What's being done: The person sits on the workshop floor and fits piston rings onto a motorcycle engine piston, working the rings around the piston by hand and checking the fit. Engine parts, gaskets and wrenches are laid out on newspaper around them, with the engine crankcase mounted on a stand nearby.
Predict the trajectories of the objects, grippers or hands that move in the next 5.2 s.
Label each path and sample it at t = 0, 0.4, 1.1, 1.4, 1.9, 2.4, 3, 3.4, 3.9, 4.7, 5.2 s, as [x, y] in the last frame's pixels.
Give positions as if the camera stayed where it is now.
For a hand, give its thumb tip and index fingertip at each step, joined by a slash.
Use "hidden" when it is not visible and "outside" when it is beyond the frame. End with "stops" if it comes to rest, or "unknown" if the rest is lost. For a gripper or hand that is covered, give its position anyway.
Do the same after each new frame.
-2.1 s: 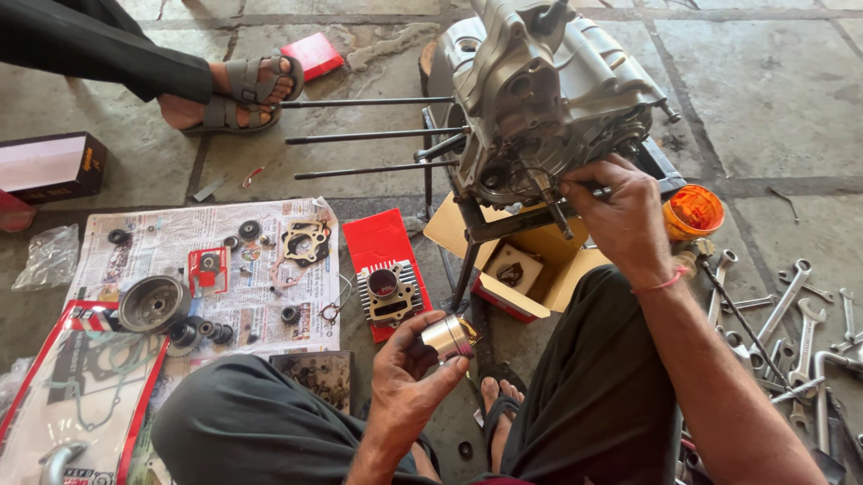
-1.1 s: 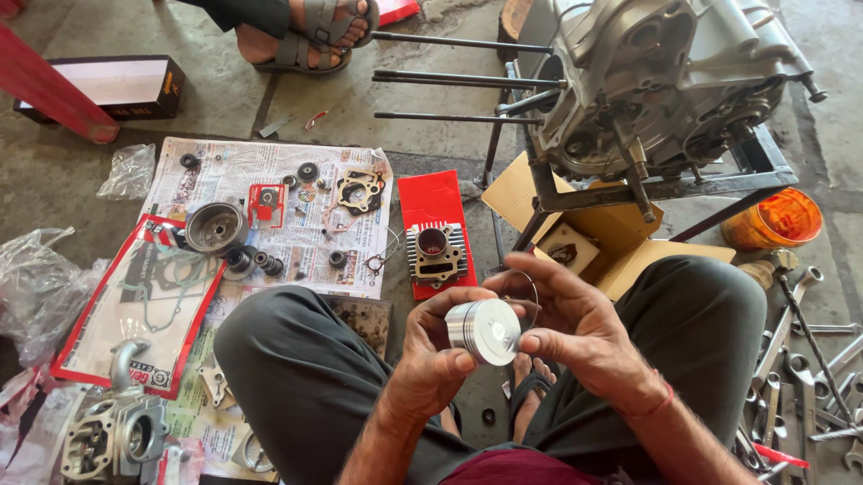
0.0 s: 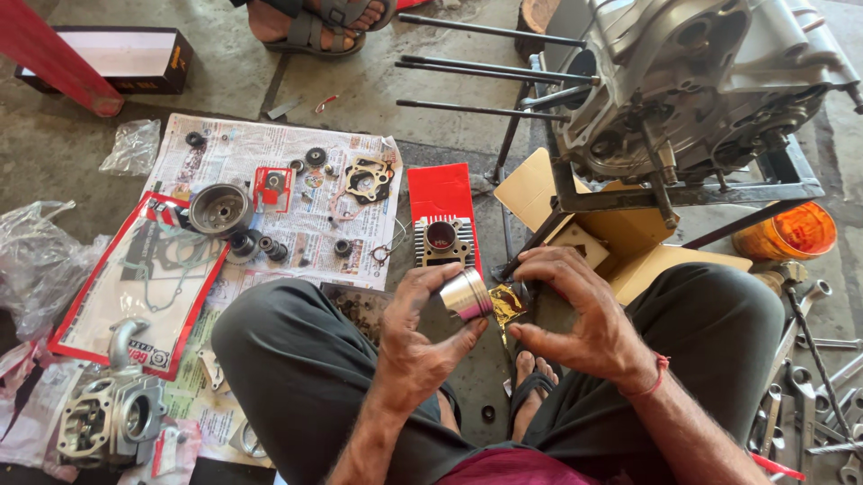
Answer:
silver engine piston: [465, 295] [473, 297] [470, 292] [471, 292] [472, 292] [474, 292] [473, 293] [473, 294] [470, 300] [487, 332] [480, 307]
thin dark piston ring: [510, 299] [507, 299] [506, 296] [511, 295] [507, 296] [507, 297] [509, 296] [508, 296] [514, 297] [517, 312] [500, 285]
left hand: [483, 323]/[458, 268] [493, 326]/[463, 261] [492, 321]/[463, 263] [493, 323]/[461, 264] [494, 323]/[465, 263] [495, 324]/[465, 265] [494, 323]/[464, 265] [496, 324]/[465, 265] [481, 334]/[458, 263] [485, 365]/[481, 288] [497, 345]/[474, 281]
right hand: [513, 331]/[517, 282] [515, 336]/[517, 286] [515, 330]/[516, 281] [516, 331]/[519, 282] [515, 332]/[517, 280] [516, 333]/[519, 284] [515, 334]/[518, 287] [516, 333]/[516, 284] [524, 331]/[515, 270] [533, 349]/[504, 294] [535, 289]/[525, 285]

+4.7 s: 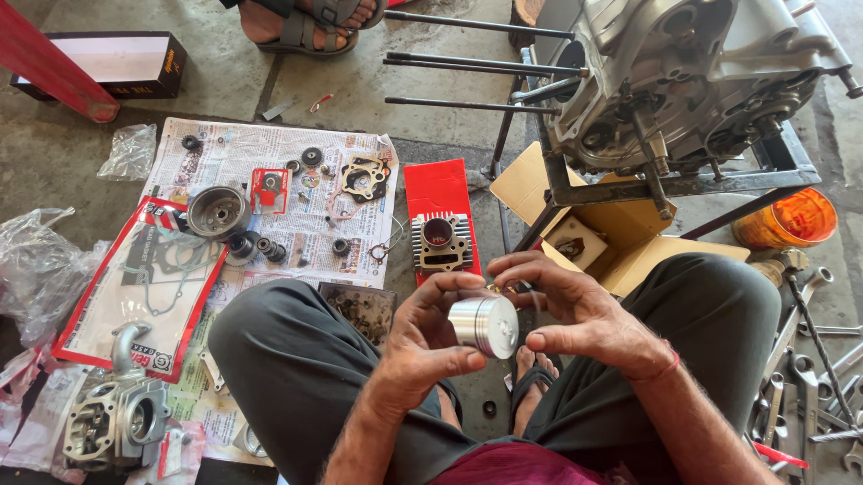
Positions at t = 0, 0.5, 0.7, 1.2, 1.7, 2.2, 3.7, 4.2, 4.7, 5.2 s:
silver engine piston: [483, 326] [476, 302] [477, 298] [460, 291] [456, 290] [456, 288] [461, 292] [466, 299] [459, 288] [487, 306]
thin dark piston ring: [512, 306] [496, 279] [493, 285] [470, 283] [466, 282] [464, 281] [470, 285] [477, 292] hidden hidden
left hand: [481, 359]/[476, 283] [493, 339]/[470, 276] [496, 332]/[469, 277] [479, 304]/[453, 281] [475, 302]/[452, 281] [475, 301]/[452, 280] [478, 308]/[454, 284] [491, 319]/[456, 289] [448, 292]/[460, 280] [500, 331]/[469, 275]
right hand: [528, 342]/[499, 288] [531, 283]/[521, 279] [522, 280]/[515, 276] [493, 292]/[491, 283] [488, 300]/[486, 291] [488, 300]/[486, 291] [489, 307]/[493, 296] [498, 311]/[496, 300] [490, 309]/[488, 289] [527, 309]/[494, 294]

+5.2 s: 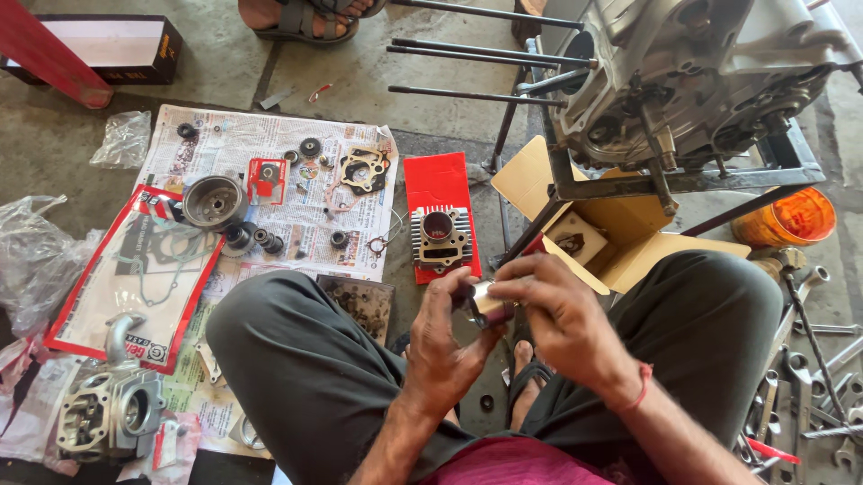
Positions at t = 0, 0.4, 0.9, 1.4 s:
silver engine piston: [488, 300] [465, 291] [461, 292] [474, 294]
left hand: [502, 327]/[470, 270] [490, 310]/[447, 258] [487, 312]/[459, 269] [498, 316]/[472, 270]
right hand: [529, 304]/[495, 289] [513, 351]/[497, 307] [586, 259]/[592, 234] [673, 143]/[665, 126]

